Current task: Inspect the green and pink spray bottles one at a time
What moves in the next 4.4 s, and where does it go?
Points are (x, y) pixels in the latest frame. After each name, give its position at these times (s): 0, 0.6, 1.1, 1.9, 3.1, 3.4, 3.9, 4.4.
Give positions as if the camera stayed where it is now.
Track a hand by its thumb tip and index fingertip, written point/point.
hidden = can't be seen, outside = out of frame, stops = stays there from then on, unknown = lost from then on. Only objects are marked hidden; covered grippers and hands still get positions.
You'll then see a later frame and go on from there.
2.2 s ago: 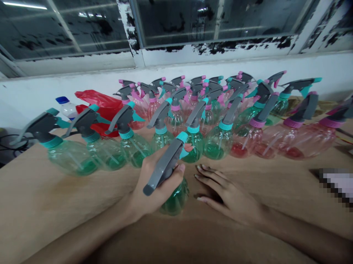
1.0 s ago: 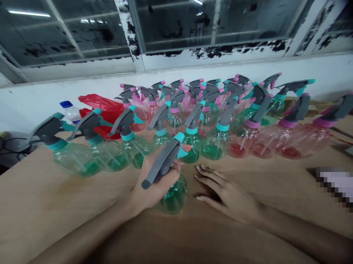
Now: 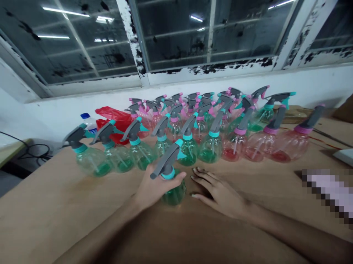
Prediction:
green spray bottle with grey and teal trigger: (172, 178) (149, 190) (45, 215) hidden (63, 160) stops
green spray bottle with grey and teal trigger: (88, 155) (88, 155) (88, 155) (87, 164) (94, 208) (139, 203) (177, 185) (179, 182)
left hand: (182, 173)/(179, 167) (156, 194)/(152, 183) (50, 215)/(48, 202) unknown
right hand: (195, 196)/(192, 178) (180, 196)/(178, 178) (84, 189)/(89, 171) (79, 171)/(91, 152) (103, 220)/(110, 197) (136, 224)/(143, 195) (176, 212)/(186, 177) (199, 208)/(194, 180)

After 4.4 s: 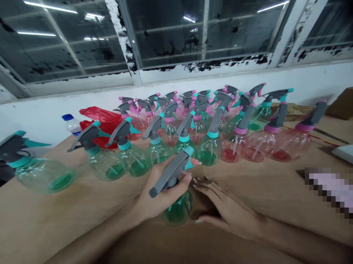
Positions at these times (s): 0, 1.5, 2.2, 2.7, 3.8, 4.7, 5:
left hand: (191, 175)/(194, 166) (186, 177)/(193, 166) (187, 175)/(190, 171) (189, 175)/(194, 167) (189, 175)/(193, 158) stops

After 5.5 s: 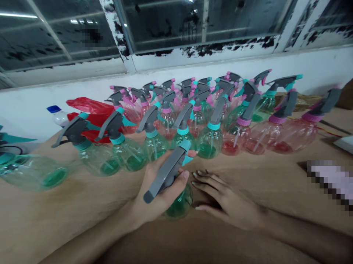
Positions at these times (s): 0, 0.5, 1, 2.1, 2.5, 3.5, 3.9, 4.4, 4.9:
left hand: (187, 171)/(192, 153) (185, 176)/(194, 165) (179, 177)/(192, 156) (185, 174)/(193, 154) (184, 174)/(194, 152) (179, 181)/(190, 177) (184, 179)/(200, 159) stops

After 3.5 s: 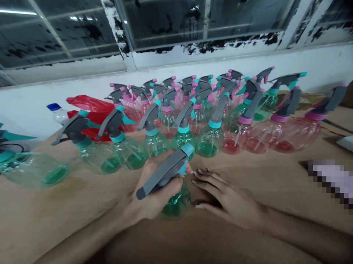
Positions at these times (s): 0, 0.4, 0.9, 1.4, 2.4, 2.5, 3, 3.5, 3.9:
left hand: (179, 179)/(190, 176) (184, 177)/(201, 158) (185, 177)/(200, 156) (185, 176)/(199, 157) (187, 175)/(197, 157) (184, 176)/(194, 161) (185, 173)/(192, 151) (185, 169)/(191, 150) (184, 167)/(190, 150)

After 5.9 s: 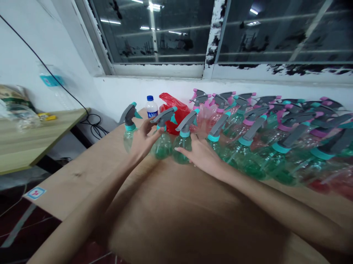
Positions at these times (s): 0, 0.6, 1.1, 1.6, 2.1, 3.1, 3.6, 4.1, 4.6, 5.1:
green spray bottle with grey and teal trigger: (184, 142) (183, 142) (183, 144) (223, 196) (305, 209) (319, 203) (316, 203) (303, 193) (309, 196) (304, 196)
left hand: (162, 129)/(156, 118) (160, 144)/(155, 130) (159, 146)/(154, 132) (239, 204)/(226, 156) (343, 196)/outside (319, 194)/(335, 196) (320, 195)/(349, 188) (308, 181)/(321, 176) (320, 186)/(327, 183) (317, 185)/(323, 170)
right hand: (178, 147)/(188, 132) (178, 147)/(186, 137) (177, 151)/(187, 138) (215, 213)/(214, 179) (279, 222)/(278, 183) (289, 221)/(277, 192) (289, 220)/(278, 192) stops

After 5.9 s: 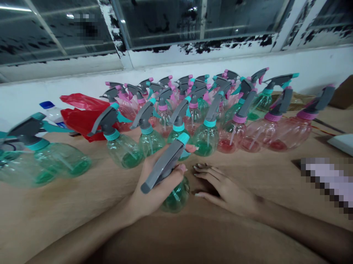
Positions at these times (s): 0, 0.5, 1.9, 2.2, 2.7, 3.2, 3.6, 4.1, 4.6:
green spray bottle with grey and teal trigger: (172, 183) (172, 184) (170, 179) (170, 179) (170, 179) (170, 179) (170, 182) (171, 175) (171, 175)
left hand: (185, 166)/(192, 150) (182, 168)/(193, 156) (181, 163)/(186, 158) (182, 163)/(185, 161) (180, 162)/(186, 158) (179, 164)/(180, 167) (176, 165)/(184, 164) (181, 161)/(186, 162) (180, 161)/(182, 166)

